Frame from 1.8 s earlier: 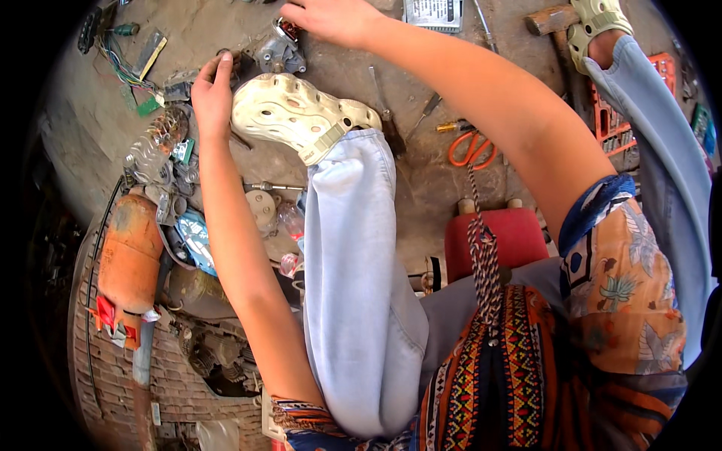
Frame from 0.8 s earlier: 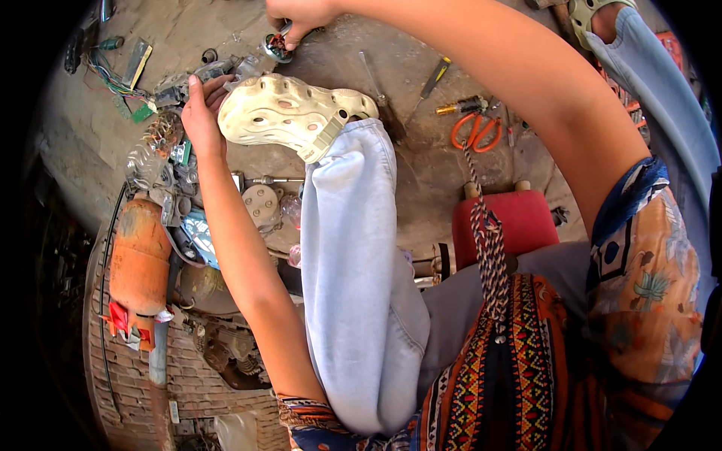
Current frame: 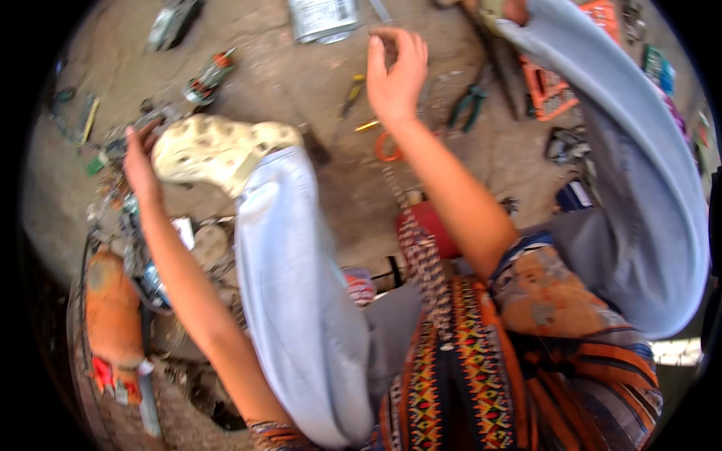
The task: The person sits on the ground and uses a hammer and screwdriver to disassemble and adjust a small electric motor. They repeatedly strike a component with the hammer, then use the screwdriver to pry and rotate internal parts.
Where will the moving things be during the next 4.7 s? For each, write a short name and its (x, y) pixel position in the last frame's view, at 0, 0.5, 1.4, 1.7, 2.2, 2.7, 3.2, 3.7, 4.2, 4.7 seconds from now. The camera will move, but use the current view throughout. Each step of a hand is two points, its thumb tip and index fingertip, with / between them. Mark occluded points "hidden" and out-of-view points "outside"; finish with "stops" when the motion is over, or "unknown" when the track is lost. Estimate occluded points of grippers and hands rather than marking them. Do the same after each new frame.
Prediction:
small green-handled screwdriver: (529, 106) (529, 106) (525, 107) (473, 94) (234, 105) (227, 95) (229, 93) (235, 83) (202, 112) (199, 115)
left hand: (131, 130)/(158, 120) (165, 128)/(170, 132) (177, 89)/(170, 105) (166, 99)/(167, 102) (177, 103)/(172, 99) (178, 105)/(174, 99) (178, 105)/(174, 99) (175, 109)/(176, 99) (176, 106)/(175, 97) (174, 107)/(171, 101)
right hand: (368, 45)/(376, 38) (498, 88)/(509, 96) (524, 111)/(535, 109) (487, 92)/(499, 94) (247, 108)/(244, 96) (243, 99)/(234, 86) (245, 95)/(238, 81) (239, 91)/(225, 85) (231, 141)/(225, 112) (224, 129)/(224, 115)

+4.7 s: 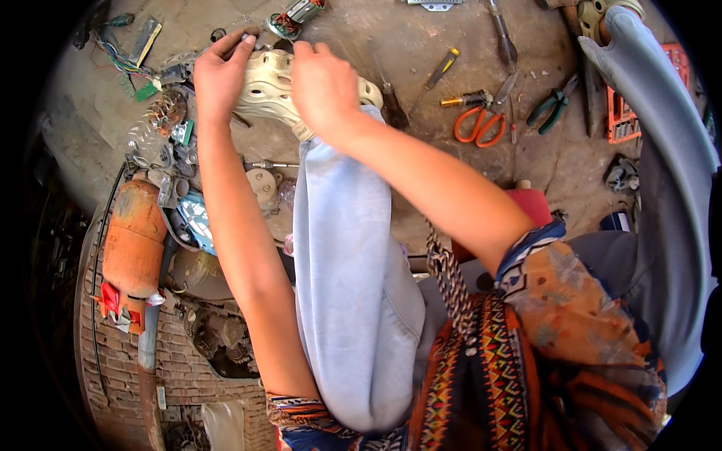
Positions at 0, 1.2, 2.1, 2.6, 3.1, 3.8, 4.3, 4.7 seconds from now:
small green-handled screwdriver: (284, 46) (271, 40) (274, 42) (270, 40) (268, 44) (266, 49) (221, 61) (209, 54)
rusty hammer with dark handle: (582, 56) (582, 56) (582, 56) (582, 56) (582, 56) (582, 56) (581, 40) (578, 34)
left hand: (250, 38)/(246, 32) (241, 33)/(242, 30) (241, 37)/(242, 35) (260, 40)/(236, 31) (308, 51)/(304, 32) (275, 38)/(268, 26) (241, 47)/(239, 38) (231, 43)/(235, 35)
right hand: (302, 71)/(305, 57) (294, 47)/(297, 39) (289, 50)/(299, 33) (282, 2)/(295, 0) (286, 2)/(297, 4) (565, 35)/(598, 41) (562, 32)/(599, 37) (565, 48)/(585, 54)

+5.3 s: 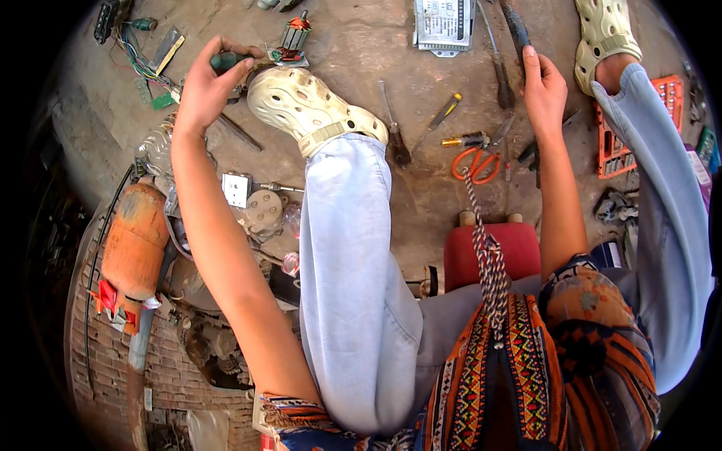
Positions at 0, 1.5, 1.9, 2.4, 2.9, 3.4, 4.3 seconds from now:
small green-handled screwdriver: (229, 61) (232, 72) (237, 64) (235, 75) (245, 82) (246, 78) (246, 70)
rusty hammer with dark handle: (519, 34) (339, 30) (234, 100) (196, 171) (203, 173) (223, 176) (296, 60)
left hand: (250, 59)/(245, 55) (259, 66)/(261, 60) (264, 60)/(265, 56) (263, 68)/(261, 63) (272, 72)/(270, 65) (278, 68)/(276, 60) (276, 56)/(261, 56)
right hand: (528, 48)/(521, 70) (356, 57)/(387, 88) (274, 149)/(326, 127) (246, 212)/(287, 172) (249, 216)/(291, 185) (272, 206)/(313, 180) (352, 90)/(373, 105)

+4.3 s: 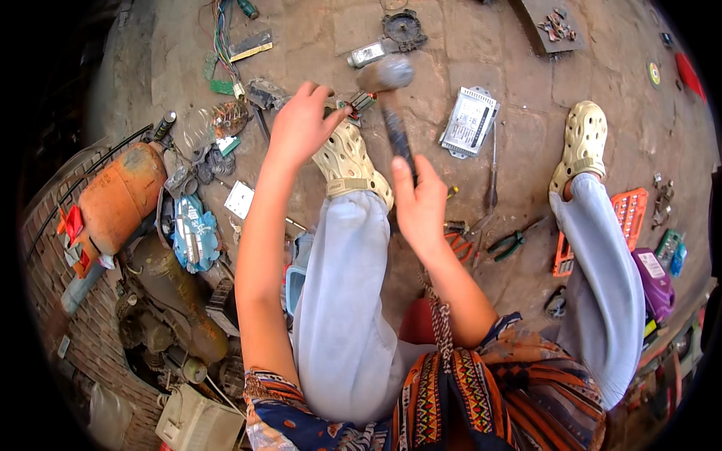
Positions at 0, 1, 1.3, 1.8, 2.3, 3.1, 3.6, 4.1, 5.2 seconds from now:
small green-handled screwdriver: (331, 110) (319, 111) (316, 109) (316, 109) (316, 109) (326, 107) (331, 108) (330, 117) (343, 98)
rusty hammer with dark handle: (396, 130) (393, 130) (306, 163) (340, 121) (372, 137) (331, 108) (350, 109) (325, 131) (319, 105)
left hand: (341, 109)/(329, 103) (338, 110)/(318, 103) (310, 142)/(289, 130) (301, 162)/(292, 154) (296, 163)/(289, 156) (342, 108)/(332, 96) (343, 109)/(338, 99) (341, 114)/(338, 104) (318, 112)/(307, 89)
right hand: (397, 161)/(403, 177) (397, 158)/(409, 178) (331, 199)/(357, 194) (369, 159)/(376, 178) (389, 162)/(410, 173) (352, 132)/(377, 146) (363, 126)/(393, 134) (341, 141)/(372, 145) (340, 131)/(375, 137)

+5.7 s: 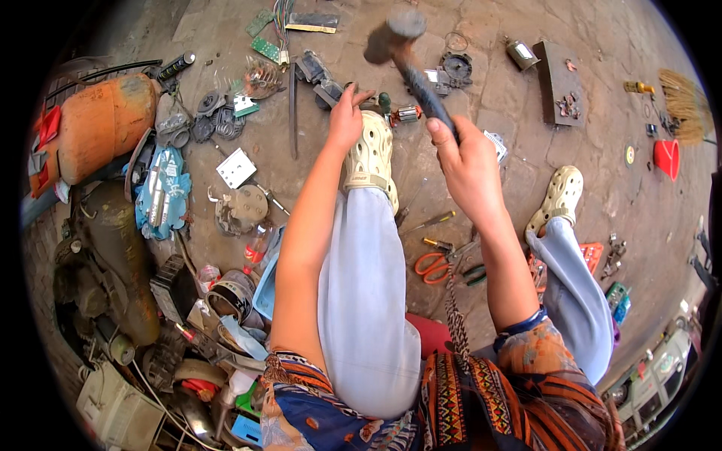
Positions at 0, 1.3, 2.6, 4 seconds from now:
small green-handled screwdriver: (385, 104) (357, 102) (382, 115) (381, 118)
rusty hammer with dark handle: (425, 95) (531, 180) stops
flat screwdriver with dark brown handle: (403, 213) (403, 213) (399, 211) (421, 178)
left hand: (354, 106)/(355, 83) (374, 83)/(347, 90) (395, 121)/(379, 117) (394, 121)/(378, 115)
right hand: (428, 118)/(443, 136) (515, 184)/(511, 198) (373, 215)/(387, 221) (406, 175)/(410, 175)

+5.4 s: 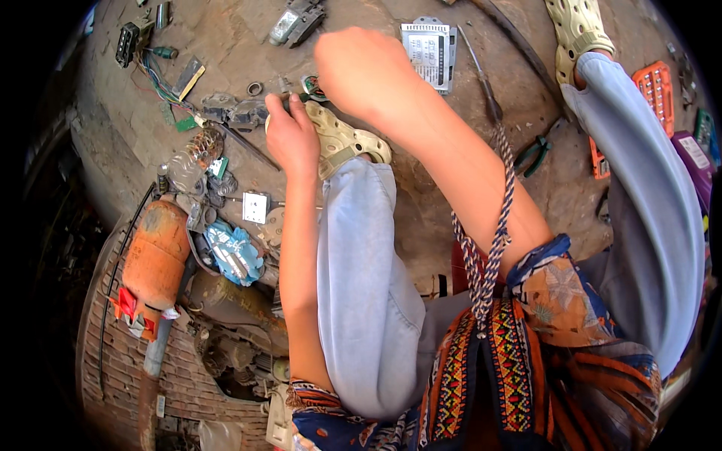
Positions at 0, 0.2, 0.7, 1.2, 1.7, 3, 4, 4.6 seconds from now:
small green-handled screwdriver: (292, 100) (292, 97) (290, 101) (288, 99) (286, 100) (290, 102) (274, 80) (274, 80)
flat screwdriver with dark brown handle: (319, 83) (313, 71) (325, 69) (315, 75) hidden hidden (326, 38) (247, 55)
left hand: (296, 96)/(286, 104) (296, 95)/(287, 102) (296, 96)/(287, 105) (290, 94)/(282, 101) (291, 96)/(284, 107) (302, 100)/(293, 100) (357, 73)/(353, 49) (264, 38)/(241, 50)
right hand: (332, 80)/(340, 74) (309, 52)/(310, 45) (331, 53)/(350, 45) (316, 53)/(317, 51) (312, 125)/(311, 110) (315, 88)/(316, 80) (322, 16)/(341, 33) outside

